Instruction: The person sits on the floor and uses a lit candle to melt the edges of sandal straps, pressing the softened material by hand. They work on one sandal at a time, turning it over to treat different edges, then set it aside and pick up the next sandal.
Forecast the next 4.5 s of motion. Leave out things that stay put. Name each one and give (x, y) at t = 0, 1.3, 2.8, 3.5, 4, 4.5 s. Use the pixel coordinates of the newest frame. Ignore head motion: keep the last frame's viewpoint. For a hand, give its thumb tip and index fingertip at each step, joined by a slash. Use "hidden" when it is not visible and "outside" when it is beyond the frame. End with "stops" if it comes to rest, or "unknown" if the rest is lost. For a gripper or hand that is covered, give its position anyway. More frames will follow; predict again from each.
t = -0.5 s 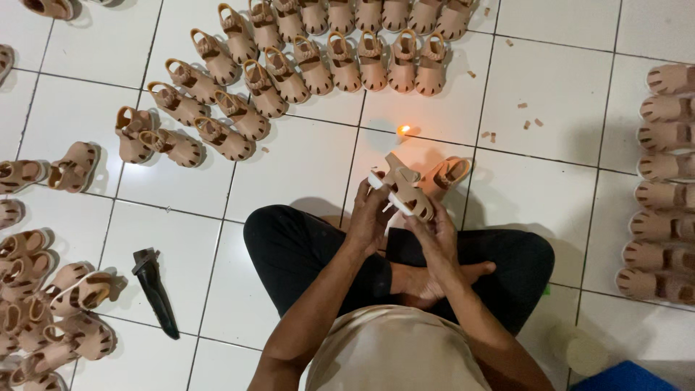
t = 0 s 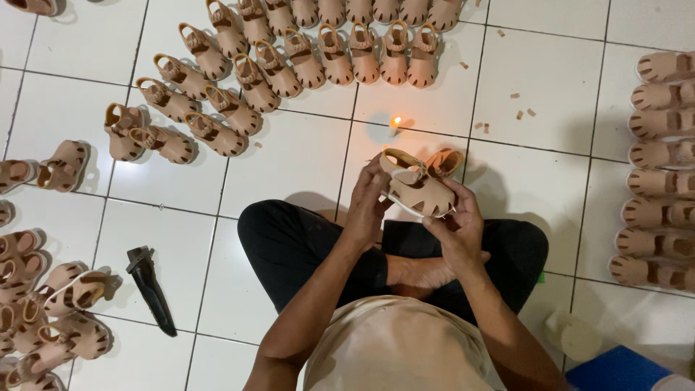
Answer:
tan child's sandal with white sole: (418, 187) (413, 223) (437, 247) (441, 258) (443, 247) (436, 219)
left hand: (383, 174)/(392, 165) (409, 180)/(413, 187) (446, 208)/(443, 211) (442, 217)/(442, 226) (438, 219)/(434, 225) (423, 197)/(418, 211)
right hand: (425, 217)/(445, 181) (466, 225)/(470, 217) (468, 224)/(472, 219) (461, 232)/(460, 220) (464, 215)/(479, 204) (430, 232)/(436, 221)

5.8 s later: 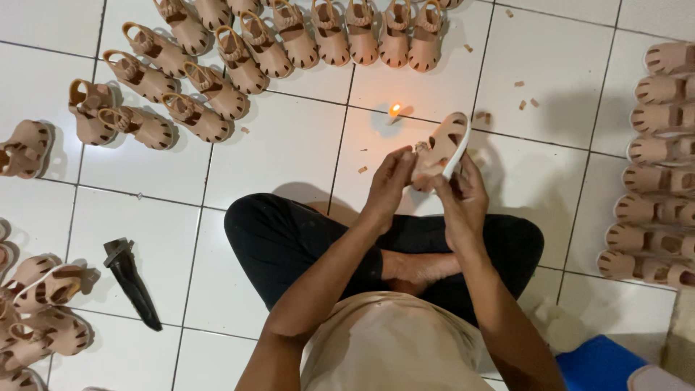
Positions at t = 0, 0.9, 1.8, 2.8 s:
tan child's sandal with white sole: (443, 150) (429, 95) (426, 88) (450, 118)
left hand: (407, 158)/(411, 151) (375, 111)/(382, 103) (374, 114)/(379, 105) (442, 174)/(437, 158)
right hand: (437, 179)/(457, 151) (435, 113)/(453, 92) (429, 107)/(446, 88) (476, 124)/(448, 120)

